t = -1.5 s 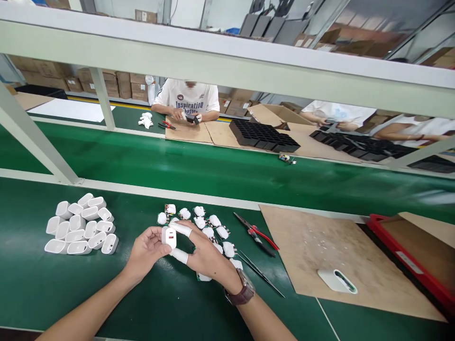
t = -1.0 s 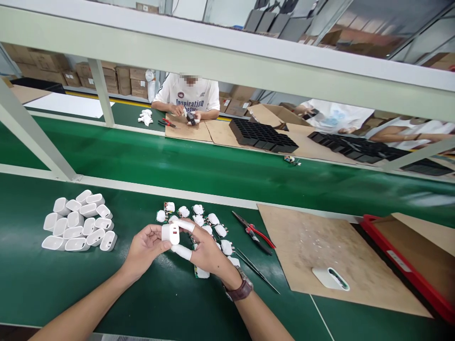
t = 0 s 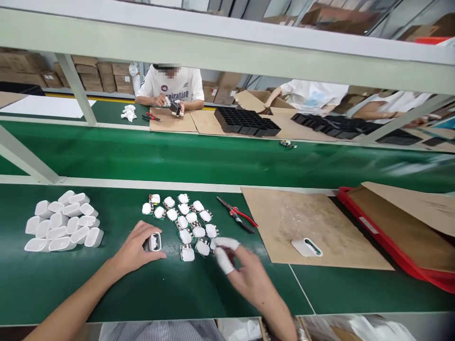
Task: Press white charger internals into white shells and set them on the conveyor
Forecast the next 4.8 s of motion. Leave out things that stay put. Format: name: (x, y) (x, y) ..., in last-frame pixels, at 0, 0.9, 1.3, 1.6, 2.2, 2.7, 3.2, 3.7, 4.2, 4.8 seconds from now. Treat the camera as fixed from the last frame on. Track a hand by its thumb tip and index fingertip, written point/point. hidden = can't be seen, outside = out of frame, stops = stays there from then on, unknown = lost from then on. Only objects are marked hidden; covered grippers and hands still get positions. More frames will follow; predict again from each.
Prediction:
white charger shell: (154, 242) (149, 246) (150, 244) (160, 251) (162, 261) (153, 257) (155, 276) (150, 282) (153, 286) (160, 283)
white charger circuit module: (154, 242) (152, 245) (152, 243) (166, 249) (185, 252) (181, 258) (182, 267) (185, 265) stops
metal tweezers: hidden (161, 248) (177, 248) (183, 252) (197, 244) (198, 248) (198, 265) (203, 266) stops
left hand: (164, 254)/(163, 233) (164, 254)/(158, 235) (162, 245)/(158, 235) (161, 248)/(167, 236) (180, 263)/(182, 247) (166, 256)/(177, 253) (166, 267)/(175, 267) (167, 274)/(174, 261) (167, 279)/(177, 266) (172, 275)/(181, 266)
right hand: (219, 249)/(212, 241) (173, 261)/(163, 255) (183, 254)/(178, 246) (165, 254)/(167, 243) (189, 248)/(181, 245) (187, 256)/(178, 242) (173, 292)/(175, 250) (178, 286)/(180, 248) stops

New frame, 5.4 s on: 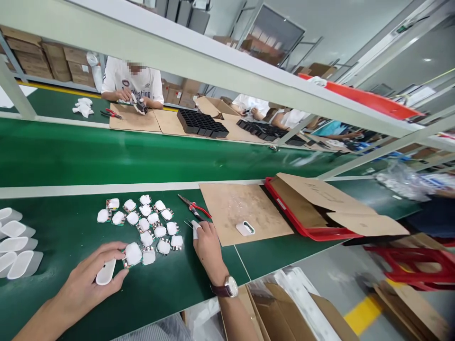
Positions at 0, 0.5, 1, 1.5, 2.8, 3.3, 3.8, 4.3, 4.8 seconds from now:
white charger shell: (106, 272) (110, 273) (111, 272) (112, 269) (99, 270) (104, 260) (114, 266) (116, 264) (118, 262)
white charger circuit module: (132, 254) (138, 259) (117, 273) (114, 269) (100, 271) (105, 261) hidden hidden hidden
metal tweezers: (191, 225) (199, 235) stops
left hand: (122, 269)/(123, 257) (130, 281)/(126, 248) (130, 282)/(109, 242) (131, 280)/(108, 239) (99, 279)/(106, 265) (97, 273)/(107, 269) (109, 260)/(116, 255) (111, 260)/(119, 254) (115, 266)/(121, 255)
right hand: (200, 231)/(192, 232) (145, 268)/(143, 248) (133, 280)/(124, 260) (130, 277)/(117, 253) (120, 272)/(110, 256) (132, 266)/(122, 254) (116, 280)/(116, 252) (118, 275)/(116, 251) (121, 273)/(121, 249)

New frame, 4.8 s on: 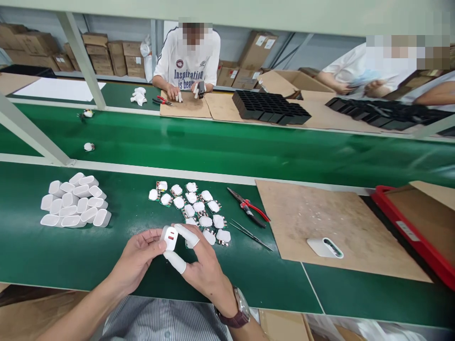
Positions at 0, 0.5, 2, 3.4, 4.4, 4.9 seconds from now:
white charger shell: (169, 238) (172, 235) (173, 238) (188, 153) (238, 160) (238, 160)
white charger shell: (325, 248) (325, 248) (325, 248) (327, 244) (263, 190) (257, 194)
white charger circuit module: (89, 147) (89, 147) (89, 147) (89, 147) (208, 200) (171, 226)
left hand: (167, 240)/(170, 233) (169, 238)/(171, 234) (170, 236)/(177, 242) (183, 158)/(184, 153) (198, 203)/(204, 193) (157, 225)/(162, 206)
right hand: (172, 248)/(174, 227) (172, 248)/(175, 226) (175, 247)/(177, 225) (320, 244)/(346, 240) (260, 191)/(262, 181) (226, 221)/(218, 212)

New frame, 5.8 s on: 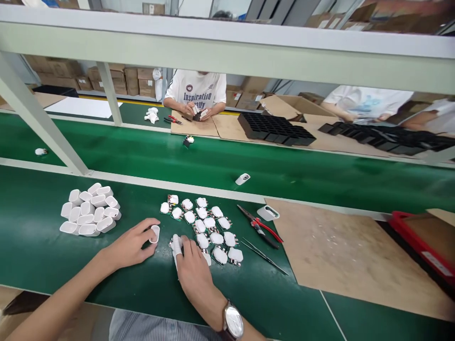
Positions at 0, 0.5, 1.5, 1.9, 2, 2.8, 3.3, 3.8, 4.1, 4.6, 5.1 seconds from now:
white charger circuit module: (175, 244) (173, 243) (165, 245) (163, 245) (162, 245) (163, 240) (167, 231) hidden hidden hidden hidden
white charger shell: (154, 234) (158, 233) (156, 243) (156, 242) (156, 243) (161, 239) (170, 228) (189, 234) (189, 234) (187, 167) (213, 174)
white charger circuit module: (41, 152) (41, 152) (41, 152) (41, 152) (41, 152) (41, 152) (41, 152) (41, 152) (41, 152) (41, 152) (135, 163)
left hand: (153, 242)/(153, 245) (159, 246)/(161, 222) (166, 250)/(164, 234) (165, 248)/(165, 234) (166, 248)/(165, 234) (157, 246)/(165, 243) (165, 238)/(164, 242) (176, 232)/(175, 238) (176, 232)/(174, 238) (171, 176)/(173, 172) (147, 169)/(142, 164)
right hand: (176, 254)/(170, 245) (185, 255)/(174, 245) (174, 255)/(170, 243) (174, 255)/(167, 244) (173, 254)/(166, 246) (178, 244)/(174, 233) (181, 249)/(181, 229) (179, 246)/(181, 224) (177, 246)/(180, 224) (226, 245)/(226, 225) (282, 232)/(291, 217)

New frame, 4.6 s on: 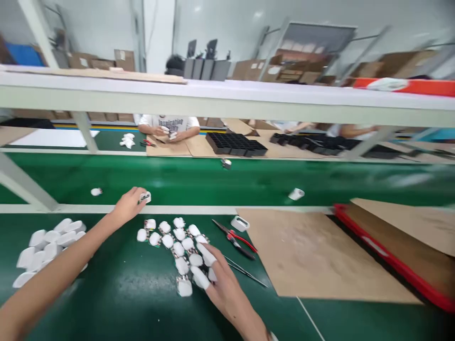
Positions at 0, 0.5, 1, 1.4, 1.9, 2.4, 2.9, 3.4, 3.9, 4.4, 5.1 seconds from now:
white charger shell: (240, 224) (240, 224) (232, 225) (158, 283) (150, 289) (149, 292) (149, 297) (149, 294) (154, 295) (152, 296) (144, 309)
white charger shell: (144, 198) (165, 203) stops
white charger circuit module: (96, 191) (105, 193) (116, 233) (116, 241) stops
left hand: (144, 201)/(146, 198) (120, 197)/(116, 192) (125, 233)/(125, 221) (140, 280)/(145, 261) (134, 300)/(139, 273) (138, 305)/(144, 275) (140, 290)/(141, 276) (140, 292)/(141, 275) (150, 302)/(152, 276) (148, 302)/(152, 276) (140, 319)/(141, 290)
right hand: (199, 268)/(197, 246) (249, 243)/(253, 227) (233, 226)/(230, 218) (163, 293)/(155, 279) (159, 301)/(148, 297) (157, 298)/(149, 281) (153, 304)/(145, 283) (152, 305)/(146, 286) (158, 295)/(145, 296) (155, 296)/(146, 294) (159, 293)/(153, 279)

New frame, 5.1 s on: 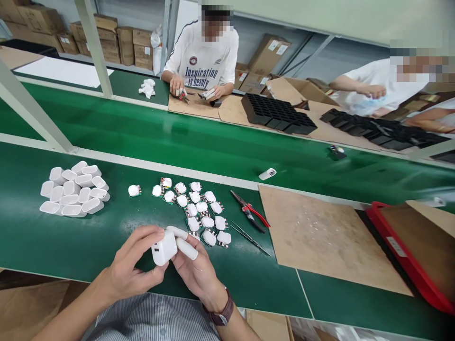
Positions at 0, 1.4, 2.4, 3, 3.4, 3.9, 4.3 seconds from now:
white charger shell: (164, 249) (156, 223) (156, 223) (157, 223) (160, 231) stops
white charger circuit module: hidden (186, 249) (184, 257) (186, 235) (174, 235) (168, 235) (165, 232)
left hand: (159, 255)/(165, 235) (165, 245)/(178, 234) (170, 251)/(180, 248) (151, 230)/(156, 216) (161, 241)/(167, 221) (157, 235)/(166, 218) (157, 234)/(167, 219)
right hand: (178, 240)/(171, 228) (193, 257)/(188, 231) (184, 269)/(184, 241) (191, 248)/(196, 228) (178, 247)/(181, 227) (178, 244)/(174, 226) (177, 242)/(167, 224)

